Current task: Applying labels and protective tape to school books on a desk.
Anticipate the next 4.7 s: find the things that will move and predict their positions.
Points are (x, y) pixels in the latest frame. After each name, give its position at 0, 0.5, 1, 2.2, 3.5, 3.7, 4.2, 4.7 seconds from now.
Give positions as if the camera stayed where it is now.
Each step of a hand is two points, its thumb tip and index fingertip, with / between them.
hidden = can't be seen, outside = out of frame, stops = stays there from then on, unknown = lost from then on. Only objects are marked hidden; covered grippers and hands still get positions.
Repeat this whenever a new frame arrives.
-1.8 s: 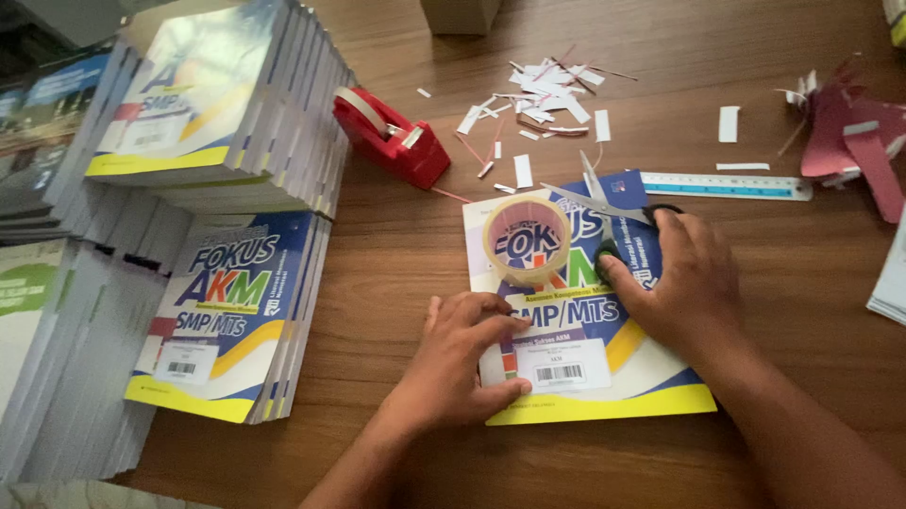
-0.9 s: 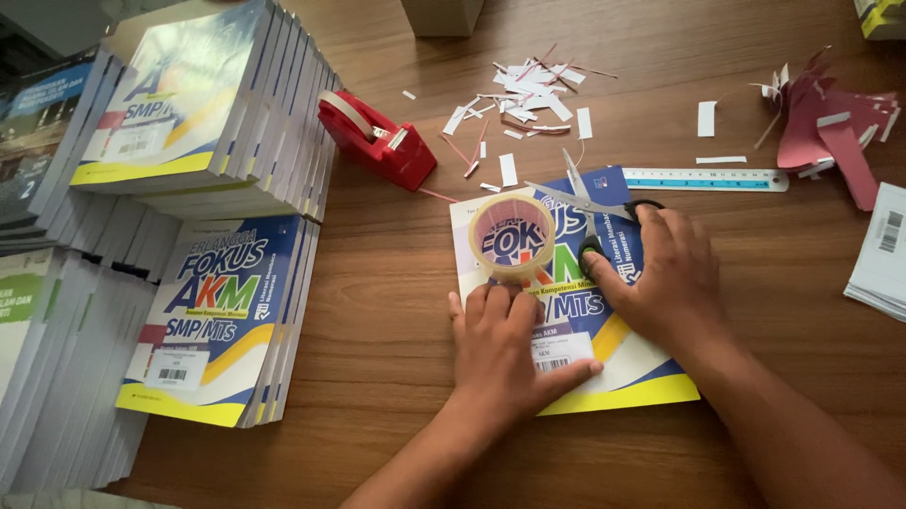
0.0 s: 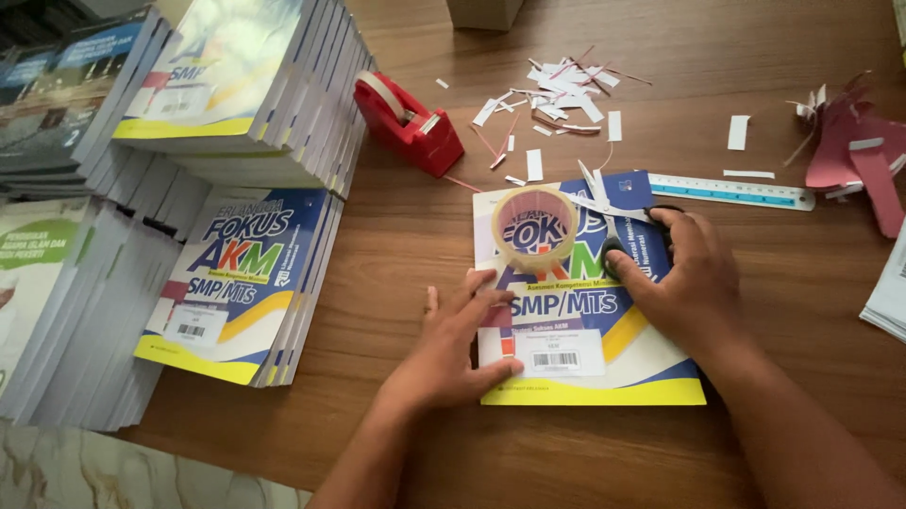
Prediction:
Fokus AKM book with barcode label: (583, 291) (583, 291) (583, 291) (564, 289) (537, 325) (514, 346) (299, 333) (177, 331)
black-handled scissors: (610, 213) (692, 192) stops
left hand: (513, 371)/(512, 299) (519, 352)/(502, 299) (529, 335)/(479, 262) (529, 336)/(493, 266) (391, 354)/(424, 311) (399, 426)/(421, 388) (177, 411)/(188, 395) (147, 441)/(121, 417)
right hand: (616, 257)/(658, 211) (710, 225)/(740, 198) (649, 233)/(645, 210) (580, 335)/(632, 275) (621, 354)/(610, 353) (607, 370)/(599, 353) (383, 355)/(385, 358) (317, 347)/(312, 291)

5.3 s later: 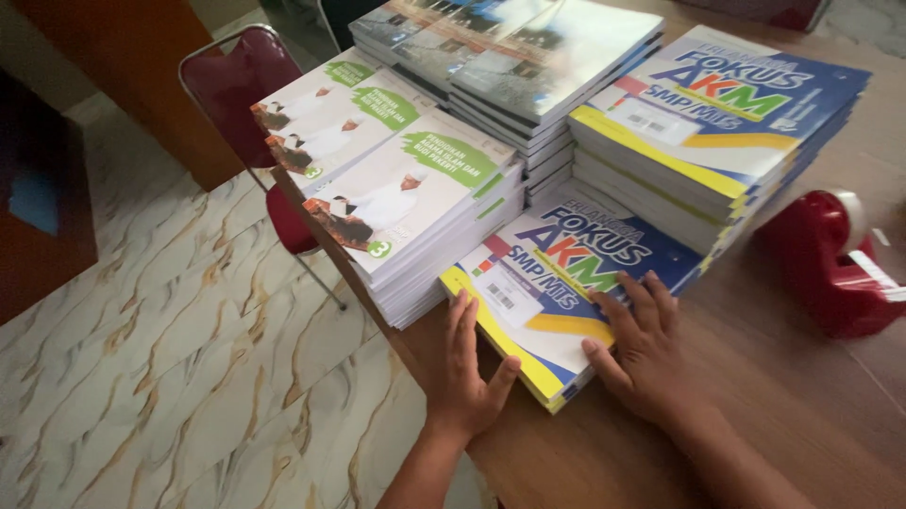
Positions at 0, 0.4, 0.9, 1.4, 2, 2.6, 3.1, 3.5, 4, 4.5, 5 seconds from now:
Fokus AKM book with barcode label: (569, 283) (548, 246) stops
left hand: (517, 356)/(476, 298) (526, 378)/(480, 304) outside outside outside outside (819, 431)/(843, 473) outside/(834, 468) outside outside outside
right hand: (589, 343)/(597, 294) (609, 335)/(658, 294) outside unknown

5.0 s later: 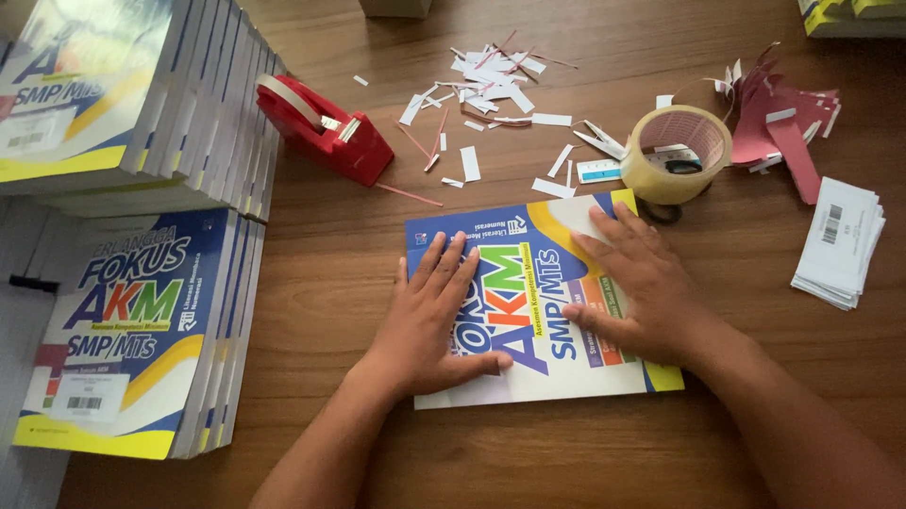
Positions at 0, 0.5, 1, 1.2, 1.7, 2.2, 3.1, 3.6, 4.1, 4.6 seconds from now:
Fokus AKM book without label: (538, 300) (538, 300) (538, 300) (538, 300) (537, 297) (492, 355) (566, 288) (563, 286) stops
left hand: (514, 371)/(476, 253) (506, 341)/(477, 252) (508, 341)/(479, 253) (508, 340)/(478, 250) (470, 320)/(392, 237) (485, 315)/(430, 225) (489, 382)/(482, 267) (443, 288)/(453, 260) (448, 286)/(461, 256) (447, 289)/(461, 260)
right hand: (565, 316)/(571, 238) (568, 314)/(575, 240) (569, 310)/(574, 240) (571, 312)/(576, 242) (610, 258)/(630, 214) (591, 318)/(617, 316) (591, 271)/(600, 218) (663, 260)/(667, 248) (663, 284)/(668, 295) (665, 286)/(666, 289)

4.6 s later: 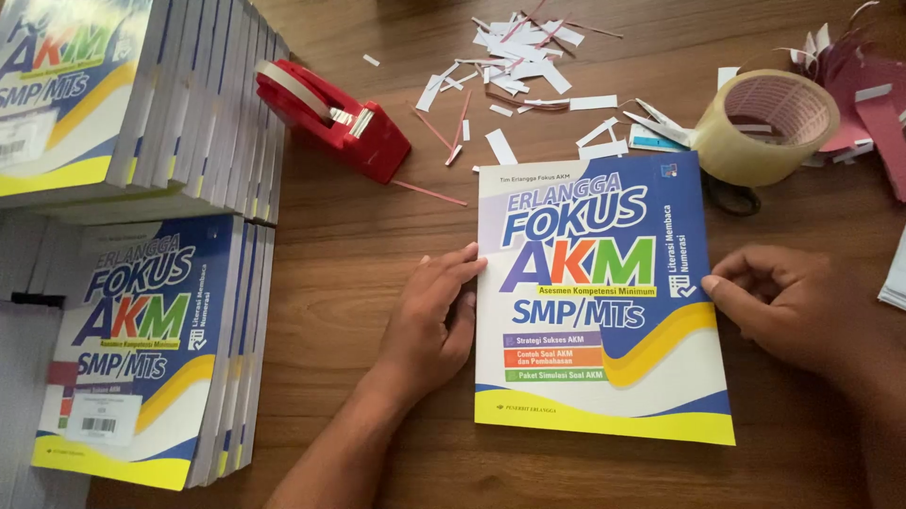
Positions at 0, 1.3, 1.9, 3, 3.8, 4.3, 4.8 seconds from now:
Fokus AKM book without label: (597, 294) (594, 296) (584, 336) (585, 319) stops
left hand: (468, 300)/(484, 268) (465, 303)/(482, 279) (546, 438)/(517, 413) (784, 365)/(765, 283) (818, 172)/(815, 165) (821, 167)/(818, 164) (829, 152)/(841, 143)
right hand: (717, 290)/(717, 292) (705, 280)/(715, 291) (741, 303)/(724, 225) outside (868, 224)/(901, 187) (869, 224)/outside (864, 225)/(899, 183)

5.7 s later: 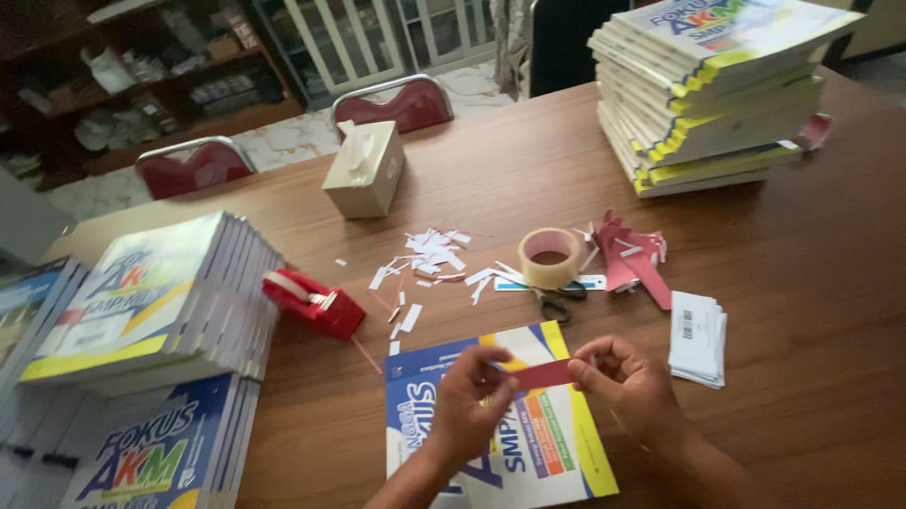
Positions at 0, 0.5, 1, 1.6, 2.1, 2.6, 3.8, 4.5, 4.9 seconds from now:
black-handled scissors: (538, 290) (538, 290) (529, 287) (499, 305) (471, 321) (487, 315) (473, 335) (464, 338) (467, 339)
pink paper strip: (539, 376) (452, 329) (438, 321) (423, 323) (385, 304) (437, 329) (402, 297) (413, 307) (415, 311)
left hand: (516, 381)/(508, 358) (458, 324)/(463, 322) (449, 318)/(443, 310) (440, 314)/(434, 312) (407, 295)/(418, 296) (457, 340)/(461, 337) (420, 293)/(425, 290) (432, 306)/(429, 305) (437, 306)/(431, 309)
right hand: (578, 373)/(578, 363) (505, 310)/(507, 304) (539, 312)/(561, 289) (487, 328)/(487, 316) (514, 309)/(467, 375) (535, 298)/(479, 362) (463, 368)/(463, 358) (458, 364)/(453, 366) (460, 365)/(456, 364)

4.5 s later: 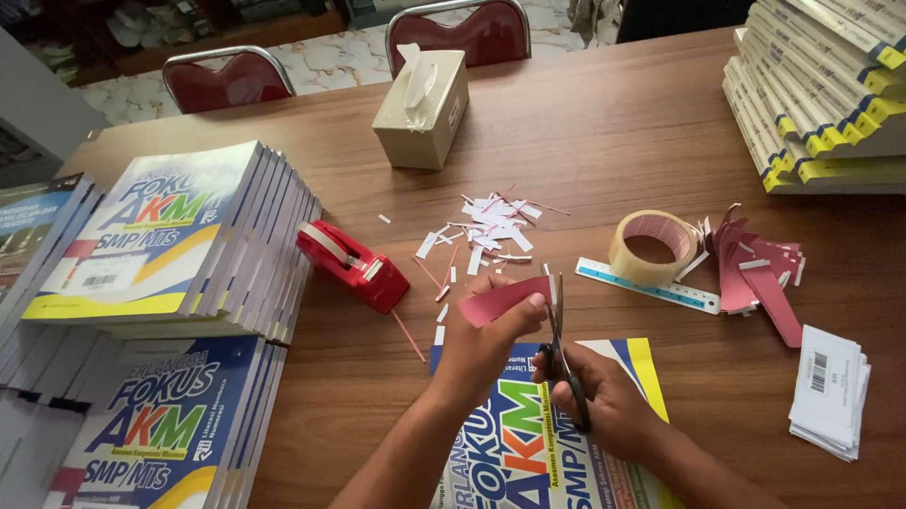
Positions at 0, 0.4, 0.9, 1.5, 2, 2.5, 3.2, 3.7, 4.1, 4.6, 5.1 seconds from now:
left hand: (535, 305)/(526, 300) (540, 305)/(528, 306) (528, 296)/(528, 292) (537, 298)/(536, 286) (541, 303)/(539, 302) (542, 305)/(542, 311) (543, 305)/(544, 310) (542, 307)/(542, 313) (543, 306)/(544, 315) (542, 306)/(541, 308) (541, 307)/(536, 312)
right hand: (555, 381)/(534, 371) (553, 379)/(537, 369) (558, 377)/(540, 371) (549, 375)/(538, 369) (557, 373)/(541, 373) (557, 372)/(543, 374) (559, 377)/(543, 376) (557, 377)/(542, 374) (558, 378)/(543, 375) (553, 376)/(547, 382) (550, 372)/(550, 384)

